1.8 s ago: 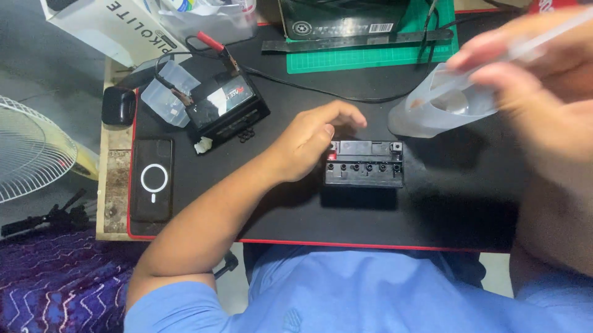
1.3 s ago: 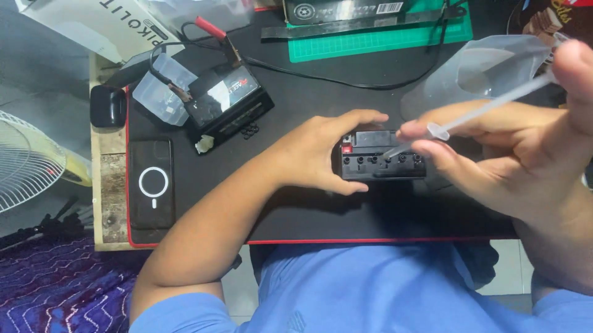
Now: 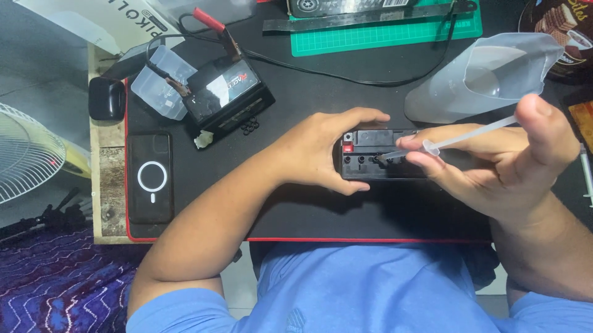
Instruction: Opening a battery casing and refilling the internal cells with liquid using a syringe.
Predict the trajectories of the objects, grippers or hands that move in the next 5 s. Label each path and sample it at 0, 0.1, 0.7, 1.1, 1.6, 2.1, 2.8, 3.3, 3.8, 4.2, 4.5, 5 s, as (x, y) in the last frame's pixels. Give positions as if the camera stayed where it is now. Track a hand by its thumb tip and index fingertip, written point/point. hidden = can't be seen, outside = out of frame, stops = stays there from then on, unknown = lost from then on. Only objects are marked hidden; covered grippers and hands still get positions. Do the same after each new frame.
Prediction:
clear plastic syringe with brownish tip: (426, 148) (425, 148) (423, 149) (420, 148) (415, 148) (411, 150) (405, 151) (507, 114) (581, 52) (533, 51) (513, 47) (510, 47)
left hand: (362, 189)/(385, 121) (362, 189)/(385, 121) (362, 189)/(385, 121) (362, 189)/(384, 121) (362, 189)/(384, 120) (361, 188)/(385, 121) (362, 188)/(386, 123) (372, 208)/(392, 114) (478, 124)/(491, 93) (527, 71)/(552, 23) (511, 59)/(541, 22) (516, 50)/(542, 7)
right hand: (417, 147)/(514, 115) (415, 147)/(491, 106) (416, 156)/(492, 110) (416, 161)/(473, 118) (413, 153)/(451, 133) (417, 154)/(438, 142) (415, 150)/(429, 139) (550, 103)/(585, 76) (587, 43)/outside (510, 59)/(533, 49) (518, 47)/(518, 39) (514, 47)/(514, 39)

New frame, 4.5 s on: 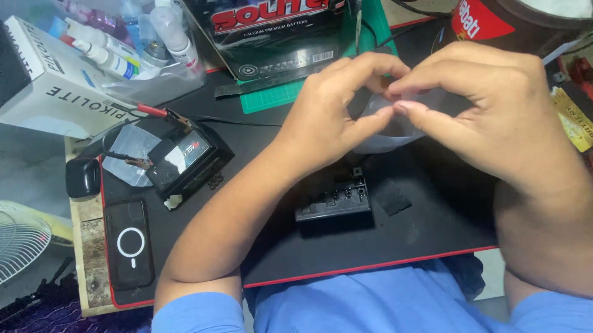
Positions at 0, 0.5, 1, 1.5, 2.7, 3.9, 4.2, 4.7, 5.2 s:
clear plastic syringe with brownish tip: (393, 100) (392, 99) (390, 98) (397, 94) stops
left hand: (393, 109)/(403, 81) (394, 102)/(400, 71) (385, 103)/(397, 68) (398, 99)/(391, 78) (398, 102)/(389, 84) stops
right hand: (397, 99)/(395, 93) (398, 97)/(397, 90) (403, 96)/(394, 96) (411, 80)/(405, 83) (417, 55)/(436, 36) (415, 56)/(429, 36) (416, 57)/(432, 34) (417, 64)/(431, 34) (416, 62)/(430, 36)

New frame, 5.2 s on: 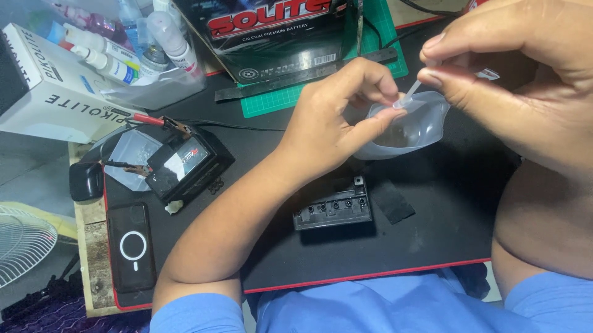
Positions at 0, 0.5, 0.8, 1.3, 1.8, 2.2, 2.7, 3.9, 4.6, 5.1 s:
clear plastic syringe with brownish tip: (402, 103) (401, 105) (401, 105) (402, 105) (394, 98) (397, 81) (425, 55) (353, 196) (340, 202) (327, 208)
left hand: (402, 113)/(391, 99) (399, 115)/(392, 98) (399, 115)/(391, 97) (400, 114)/(393, 98) (392, 108)/(379, 83) (381, 96)/(369, 68) (342, 107)/(309, 98) (322, 248)/(314, 164) (323, 235)/(319, 169) (324, 235)/(319, 170)
right hand: (418, 72)/(433, 46) (416, 78)/(426, 59) (413, 79)/(424, 62) (407, 86)/(409, 68) (397, 116)/(382, 38) (398, 97)/(406, 44) (415, 60)/(414, 40) (354, 190)/(407, 159) (342, 199)/(377, 176) (333, 207)/(345, 184)

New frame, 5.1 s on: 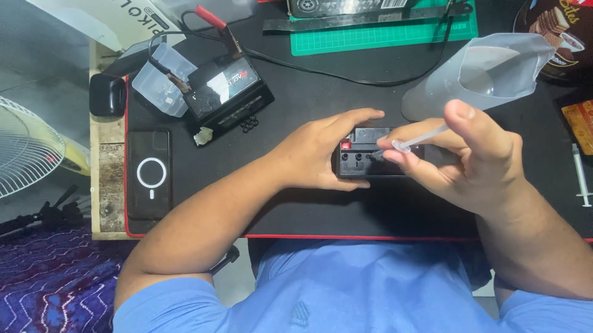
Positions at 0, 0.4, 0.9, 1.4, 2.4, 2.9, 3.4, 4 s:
clear plastic syringe with brownish tip: (401, 146) (395, 148) (391, 148) (386, 149) (406, 146) (535, 46) (538, 21) (530, 34)
left hand: (366, 188)/(379, 117) (364, 188)/(378, 117) (365, 188)/(377, 117) (365, 188)/(378, 116) (365, 187)/(379, 116) (392, 169)/(394, 123) (562, 25)/outside (531, 41)/outside
right hand: (394, 153)/(451, 110) (391, 160)/(429, 118) (387, 152)/(412, 131) (387, 153)/(395, 141) (409, 143)/(426, 127) outside/(584, 27) (556, 11)/(540, 7) (527, 29)/(525, 28)

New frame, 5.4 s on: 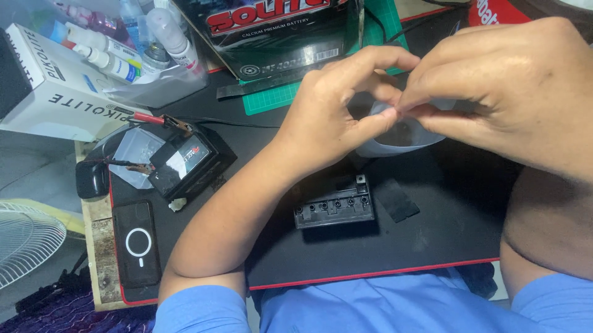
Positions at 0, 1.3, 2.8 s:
left hand: (395, 112)/(412, 67) (411, 116)/(402, 95) (411, 114)/(402, 98)
right hand: (409, 100)/(404, 106) (448, 91)/(458, 68) (443, 94)/(453, 74)

